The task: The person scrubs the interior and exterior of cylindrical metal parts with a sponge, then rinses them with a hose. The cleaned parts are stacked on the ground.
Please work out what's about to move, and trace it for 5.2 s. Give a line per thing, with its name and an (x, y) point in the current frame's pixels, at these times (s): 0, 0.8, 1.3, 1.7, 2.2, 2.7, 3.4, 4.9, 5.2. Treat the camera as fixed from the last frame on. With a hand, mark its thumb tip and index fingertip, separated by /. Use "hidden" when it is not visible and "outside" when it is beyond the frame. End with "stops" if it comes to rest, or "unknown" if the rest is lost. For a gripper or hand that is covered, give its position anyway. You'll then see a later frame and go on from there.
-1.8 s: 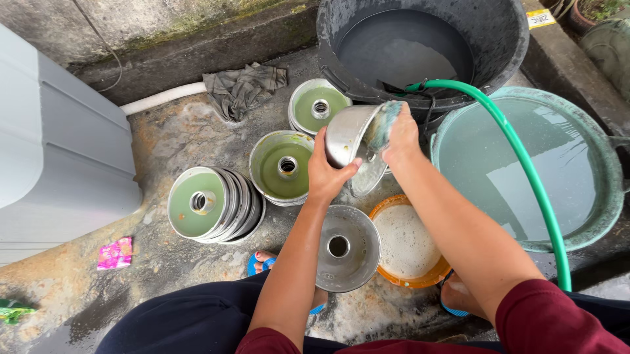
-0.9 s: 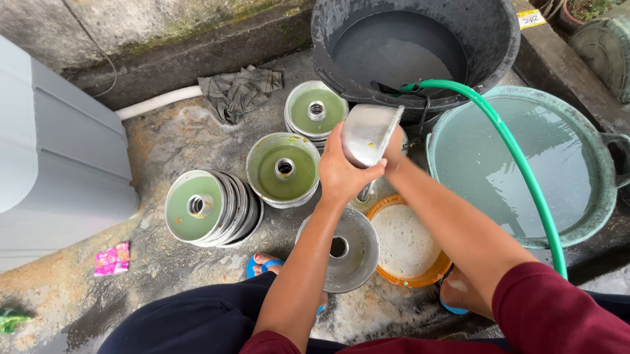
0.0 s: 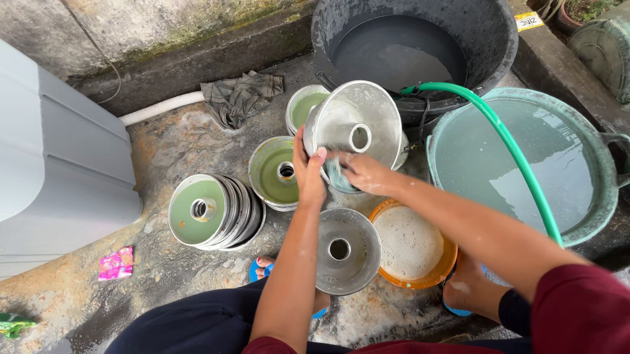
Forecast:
metal ring cake pan: (354, 133) (366, 133) (366, 154) (372, 175) (371, 175) (369, 149) (370, 152) (376, 157) (349, 164)
green scrubbing sponge: (338, 174) (349, 144) (356, 180) (373, 129) (384, 127) (415, 135) (374, 130) hidden (372, 159)
left hand: (322, 153)/(305, 126) (346, 156)/(320, 126) (325, 142)/(335, 145) (357, 143)/(355, 149) (372, 154)/(371, 148) (318, 148)/(323, 138) (352, 144)/(358, 137) (367, 144)/(368, 164) (321, 136)/(330, 139)
right hand: (337, 173)/(319, 157) (351, 144)/(345, 137) (366, 204)/(357, 186) (362, 152)/(373, 124) (375, 132)/(372, 121) (424, 125)/(409, 118) (355, 137)/(358, 135) (387, 160)/(391, 154) (384, 181)/(368, 160)

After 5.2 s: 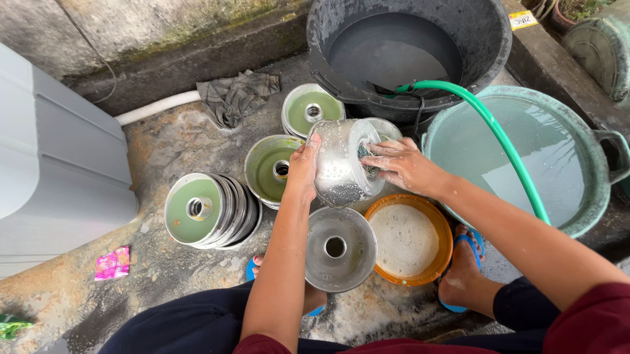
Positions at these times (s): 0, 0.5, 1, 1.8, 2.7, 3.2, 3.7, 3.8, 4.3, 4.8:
metal ring cake pan: (345, 162) (382, 162) (325, 166) (337, 248) stops
metal ring cake pan: (278, 169) (278, 169) (278, 169) (286, 169) (282, 135) (265, 152) (349, 143) (351, 145) (356, 146) (355, 142)
green scrubbing sponge: (368, 157) (389, 158) (408, 159) (331, 169) (316, 109) (302, 140) (410, 208) (418, 237) (377, 192) (338, 165)
left hand: (317, 134)/(326, 137) (381, 160)/(370, 172) (358, 163)/(349, 171) (264, 166)/(260, 153) (264, 152)/(259, 146) (271, 145)/(278, 139) (330, 129)/(320, 116) (347, 140)/(322, 117) (353, 161)/(319, 133) (335, 154)/(314, 135)
right hand: (379, 179)/(364, 158) (382, 159)/(372, 164) (421, 141)/(394, 143) (315, 173)/(325, 163) (305, 121)/(312, 113) (284, 176)/(280, 168) (392, 179)/(392, 195) (394, 222)/(408, 223) (388, 170)/(371, 171) (342, 147)/(330, 148)

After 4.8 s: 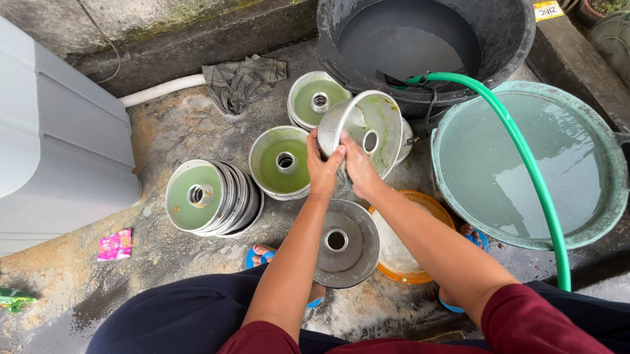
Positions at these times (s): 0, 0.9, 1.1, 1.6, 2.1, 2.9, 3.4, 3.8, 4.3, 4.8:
metal ring cake pan: (362, 135) (365, 133) (353, 133) (364, 123) (363, 132) (370, 129) (364, 130) (363, 131) (368, 137) (382, 129)
green scrubbing sponge: (344, 157) (336, 160) (355, 164) (356, 152) (342, 166) (347, 156) (342, 158) (342, 161) (362, 170) (364, 165)
left hand: (341, 145)/(320, 125) (327, 141)/(319, 123) (325, 143)/(314, 124) (340, 146)/(322, 128) (330, 147)/(323, 127) (336, 141)/(325, 125) (334, 139)/(322, 119) (333, 139)/(324, 119) (342, 144)/(332, 126) (357, 154)/(333, 130)
right hand: (348, 139)/(336, 139) (341, 179)/(333, 153) (350, 176)/(337, 166) (349, 171)/(353, 167) (346, 179)/(341, 156) (344, 170)/(343, 142) (356, 183)/(339, 160) (358, 185)/(339, 163) (362, 178)/(351, 169) (359, 181)/(370, 173)

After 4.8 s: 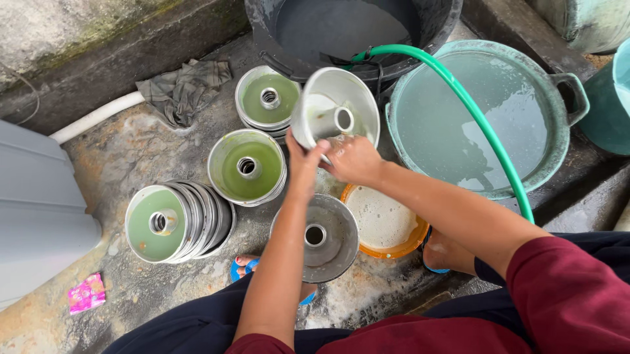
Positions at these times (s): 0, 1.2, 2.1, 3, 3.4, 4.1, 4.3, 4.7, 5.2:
metal ring cake pan: (337, 115) (329, 119) (326, 125) (323, 107) (334, 130) (327, 134) stops
green scrubbing sponge: (330, 152) (320, 148) (334, 125) (308, 104) (343, 154) (339, 105) (338, 139) (343, 129) (333, 135)
left hand: (319, 143)/(291, 124) (311, 135)/(284, 115) (328, 132)/(291, 116) (308, 130)/(277, 117) (306, 139)/(286, 111) (323, 135)/(288, 117) stops
right hand: (328, 169)/(337, 159) (309, 141)/(311, 137) (322, 126)/(323, 116) (304, 113)/(305, 120) (354, 156)/(328, 139) (350, 91)/(340, 94) (335, 149)/(330, 122) (340, 134)/(336, 113) (330, 142)/(327, 119)

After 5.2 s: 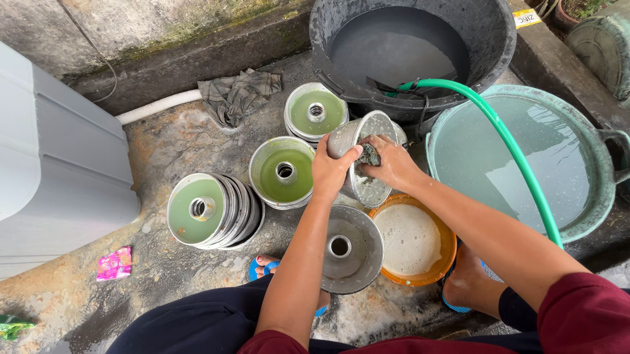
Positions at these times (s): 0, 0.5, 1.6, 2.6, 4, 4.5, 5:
metal ring cake pan: (364, 157) (375, 152) (380, 155) (374, 166) (346, 142) (356, 148) (353, 152)
green scrubbing sponge: (368, 155) (387, 149) (375, 126) (376, 119) (362, 123) (390, 149) (381, 125)
left hand: (360, 150)/(332, 134) (379, 158)/(341, 128) (356, 151)/(341, 128) (355, 144)/(350, 146) (323, 131)/(331, 135) (323, 127)/(334, 127) (330, 130)/(339, 131)
right hand: (364, 162)/(364, 139) (375, 137)/(362, 134) (387, 149)/(357, 133) (364, 137)/(371, 107) (369, 121)/(364, 101) (379, 141)/(378, 132) (392, 158)/(386, 148)

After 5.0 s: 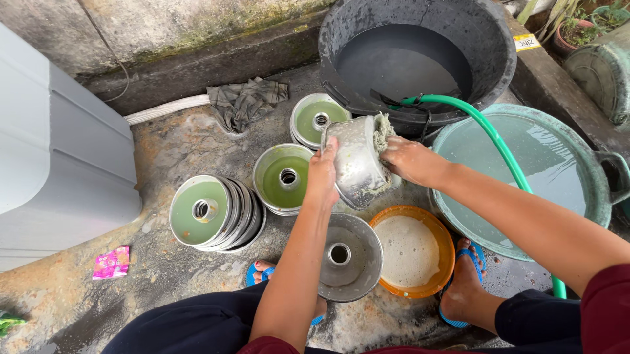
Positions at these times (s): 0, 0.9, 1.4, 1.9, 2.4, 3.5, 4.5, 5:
metal ring cake pan: (356, 161) (334, 197) (337, 252) (345, 257) stops
metal ring cake pan: (287, 177) (287, 177) (287, 177) (291, 177) (291, 150) (358, 141) (359, 141) (361, 149)
green scrubbing sponge: (384, 138) (400, 171) (381, 177) (328, 180) (330, 128) (421, 253) (338, 160) (335, 165)
left hand: (333, 140)/(343, 141) (362, 210)/(349, 210) (335, 313)/(333, 293) (269, 177)/(263, 167) (264, 161)/(254, 152) (356, 147)/(327, 119) (326, 145)/(310, 130) (326, 139)/(314, 125)
right hand: (393, 170)/(388, 160) (409, 154)/(386, 147) (378, 163)/(375, 155) (318, 187)/(327, 173) (322, 142)/(326, 134) (406, 251)/(418, 234) (332, 161)/(332, 154) (331, 178)/(330, 157)

